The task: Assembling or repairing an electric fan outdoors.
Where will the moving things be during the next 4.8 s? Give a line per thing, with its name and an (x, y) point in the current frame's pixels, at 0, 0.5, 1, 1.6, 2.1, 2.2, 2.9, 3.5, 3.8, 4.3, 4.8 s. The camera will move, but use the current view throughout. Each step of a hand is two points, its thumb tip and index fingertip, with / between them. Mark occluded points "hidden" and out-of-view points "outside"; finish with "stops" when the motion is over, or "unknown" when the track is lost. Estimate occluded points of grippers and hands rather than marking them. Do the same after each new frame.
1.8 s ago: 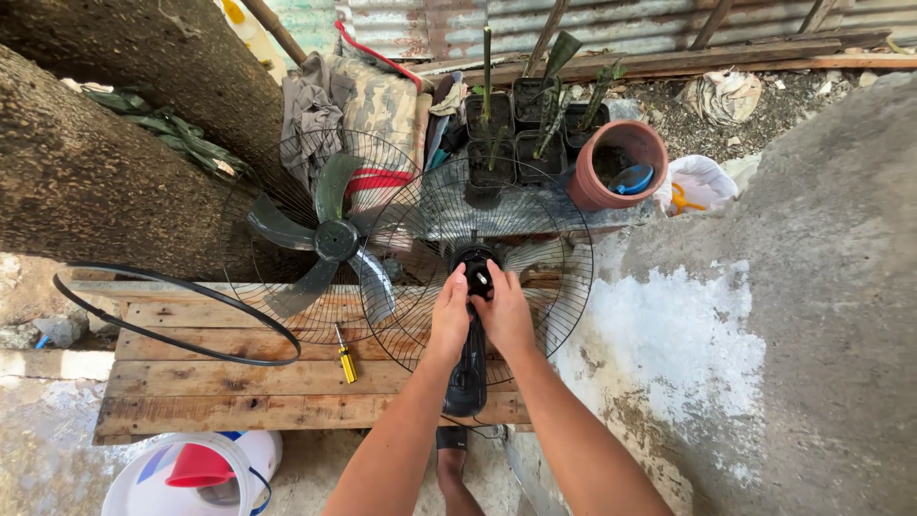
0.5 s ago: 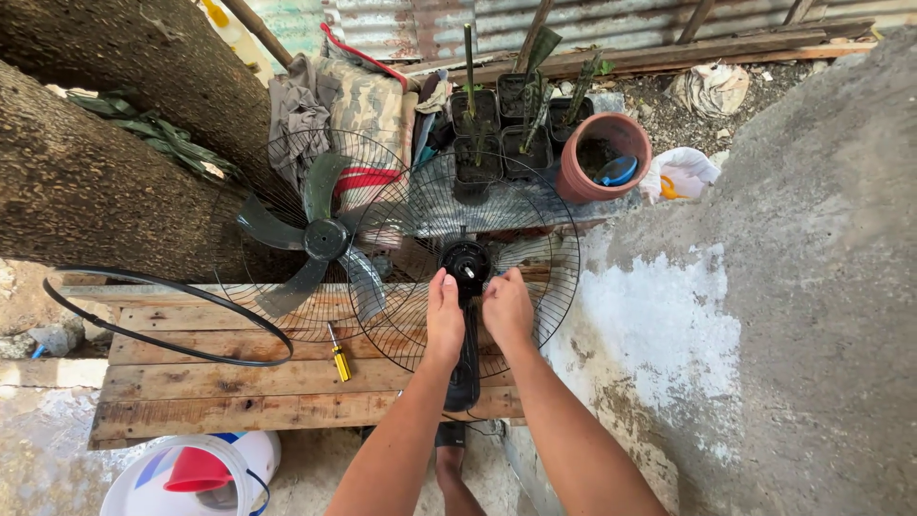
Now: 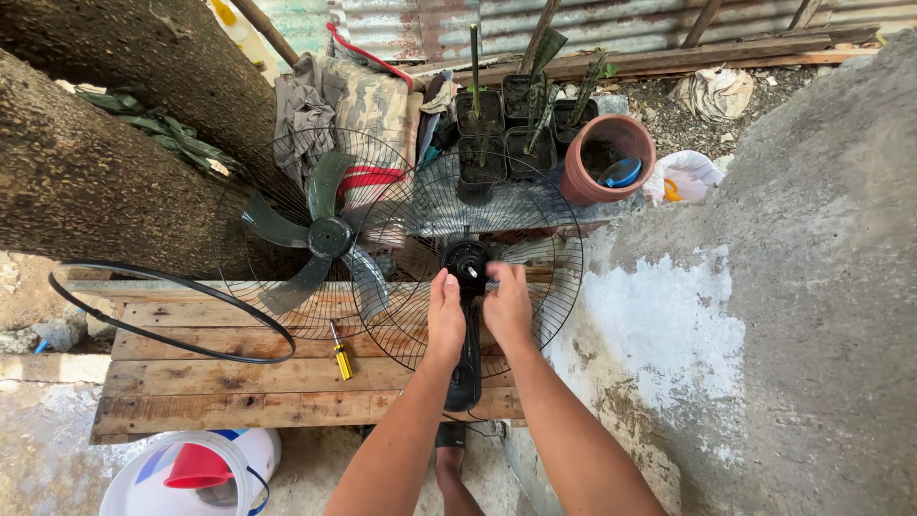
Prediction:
left hand: (448, 277)/(447, 268) (451, 279)/(451, 271) (448, 278)/(452, 267) (447, 281)/(455, 270) (446, 283)/(455, 273) (446, 282)/(455, 273) (445, 280)/(457, 274) (445, 282)/(458, 278) stops
right hand: (499, 290)/(489, 272) (494, 295)/(485, 247) (474, 288)/(484, 256) (459, 272)/(491, 273) (458, 271)/(489, 270) (458, 269)/(489, 275) (459, 273)/(490, 270) (468, 287)/(489, 263) (463, 280)/(486, 267) (461, 268)/(490, 279) (466, 281)/(488, 267)

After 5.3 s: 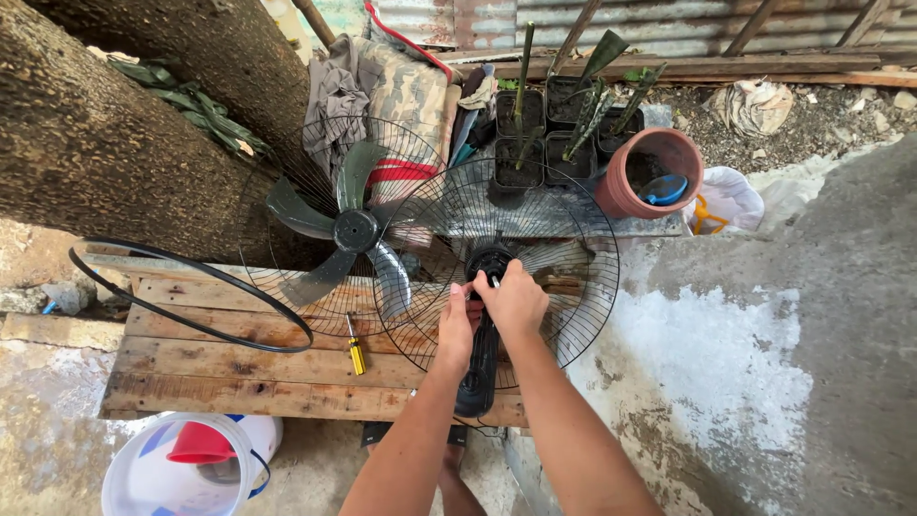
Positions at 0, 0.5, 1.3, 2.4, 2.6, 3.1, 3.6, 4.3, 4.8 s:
black guard lock nut: (493, 271) (484, 293) (484, 293) (484, 293) (484, 293) hidden hidden hidden hidden
dark five-blade fan propeller: (355, 229) (355, 229) (316, 257) (297, 195) (308, 190) (285, 142) (376, 196) (415, 254) (397, 273)
left hand: (454, 286)/(480, 284) (447, 295)/(460, 289) (257, 278)/(270, 261) (164, 270)/(197, 261) (93, 242)/(135, 230) (194, 62)/(279, 59) (187, 67)/(264, 69) (239, 171)/(317, 130) (307, 218)/(364, 190)
right hand: (478, 274)/(510, 279) (467, 316)/(476, 322) (306, 275)/(312, 238) (274, 205)/(301, 160) (272, 179)/(306, 136) (244, 132)/(248, 76) (355, 81)/(383, 61) (372, 208)/(372, 144) (393, 282)/(375, 246)

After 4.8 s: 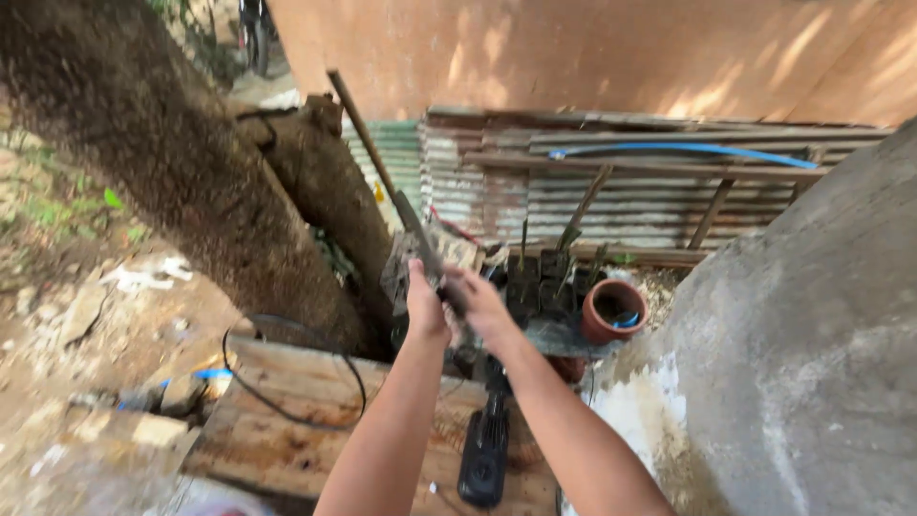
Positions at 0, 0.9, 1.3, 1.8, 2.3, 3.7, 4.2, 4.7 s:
dark five-blade fan propeller: (447, 284) (535, 319) (554, 325) (530, 351) (519, 352) (510, 355) stops
left hand: (411, 262)/(433, 260) (485, 282)/(519, 293) (492, 286)/(523, 298) (487, 351)/(491, 350) (482, 360)/(486, 364) (492, 371)/(492, 356) (480, 374)/(480, 361) (430, 364)/(430, 352)
right hand: (447, 279)/(439, 272) (535, 323)/(552, 291) (560, 320)/(563, 299) (519, 361)/(546, 322) (509, 366)/(533, 324) (522, 386)/(531, 366) (505, 382)/(508, 368) (439, 363)/(438, 354)

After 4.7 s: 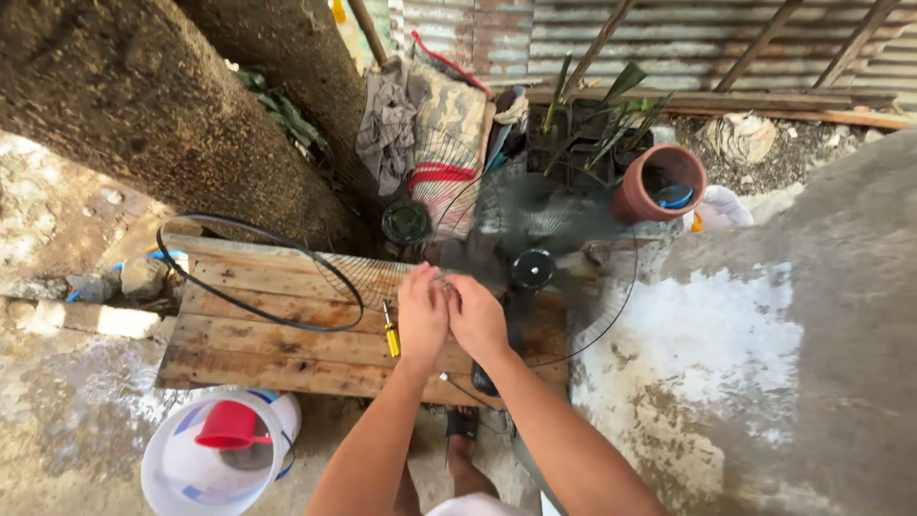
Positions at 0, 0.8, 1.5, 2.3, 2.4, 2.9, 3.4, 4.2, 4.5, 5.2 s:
small dark blade cap: hidden (445, 245) (410, 224) (551, 295) (556, 297) (547, 272) stops
left hand: (437, 288)/(435, 271) (453, 260)/(453, 234) (421, 235)/(402, 222) (541, 315)/(545, 285) (536, 306)/(529, 282) (524, 281)/(514, 280) (522, 290)/(513, 289) stops
right hand: (451, 291)/(448, 278) (446, 285)/(444, 270) (534, 287)/(542, 266) (547, 305)/(558, 287) (550, 304)/(560, 285) (548, 290)/(541, 269) (531, 284)/(555, 260) (540, 289)/(544, 267) (536, 280)/(552, 278) (535, 285)/(549, 255)

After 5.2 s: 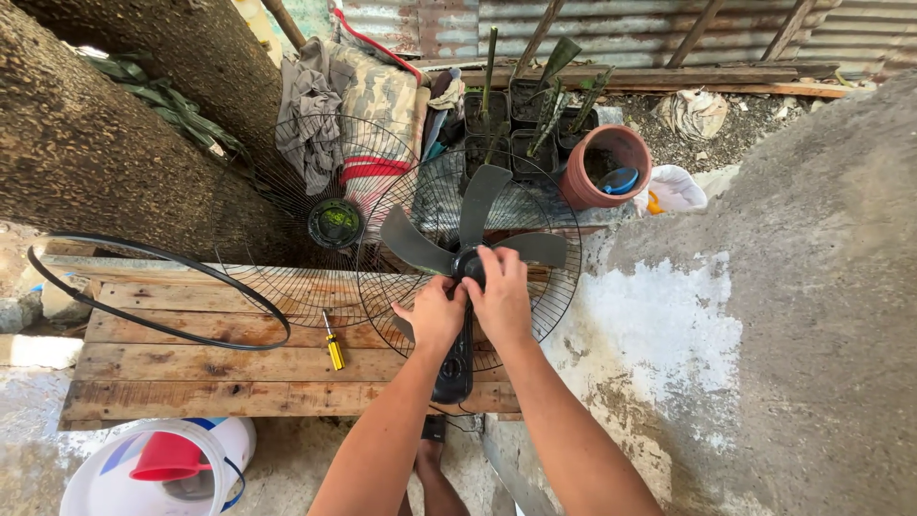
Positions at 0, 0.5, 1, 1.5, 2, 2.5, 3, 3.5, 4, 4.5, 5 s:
left hand: (462, 286)/(454, 288) (464, 288)/(456, 289) (464, 287)/(456, 291) (463, 286)/(455, 289) (462, 287)/(453, 289) (455, 285)/(445, 280) (456, 286)/(444, 283) (444, 287)/(432, 279) (394, 349)/(377, 337) (432, 386)/(417, 373) (430, 385)/(419, 377)
right hand: (468, 282)/(480, 249) (485, 292)/(474, 281) (499, 290)/(491, 262) (485, 290)/(475, 288) (468, 279)/(479, 262) (477, 288)/(466, 263) (482, 286)/(459, 267) (476, 320)/(469, 291) (447, 414)/(445, 411) (444, 374)/(454, 368) (447, 370)/(448, 364)

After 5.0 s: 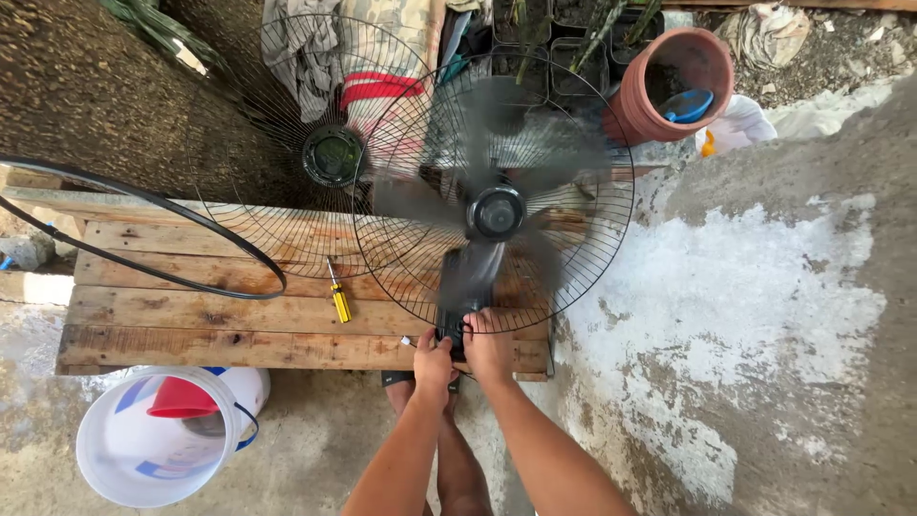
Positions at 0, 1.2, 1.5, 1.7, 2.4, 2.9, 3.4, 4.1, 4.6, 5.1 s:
left hand: (448, 341)/(437, 331) (456, 337)/(435, 326) (456, 338)/(436, 327) (456, 338)/(437, 327) (455, 336)/(438, 327) (455, 336)/(431, 322) (443, 340)/(435, 334) (341, 286)/(345, 276) (212, 246)/(181, 214) (206, 250)/(182, 216)
right hand: (466, 327)/(468, 320) (461, 323)/(475, 319) (461, 324)/(476, 322) (461, 324)/(476, 322) (461, 323)/(474, 327) (465, 330)/(473, 333) (447, 376)/(441, 368) (355, 317)/(348, 304) (289, 290)/(282, 269) (295, 292)/(286, 270)

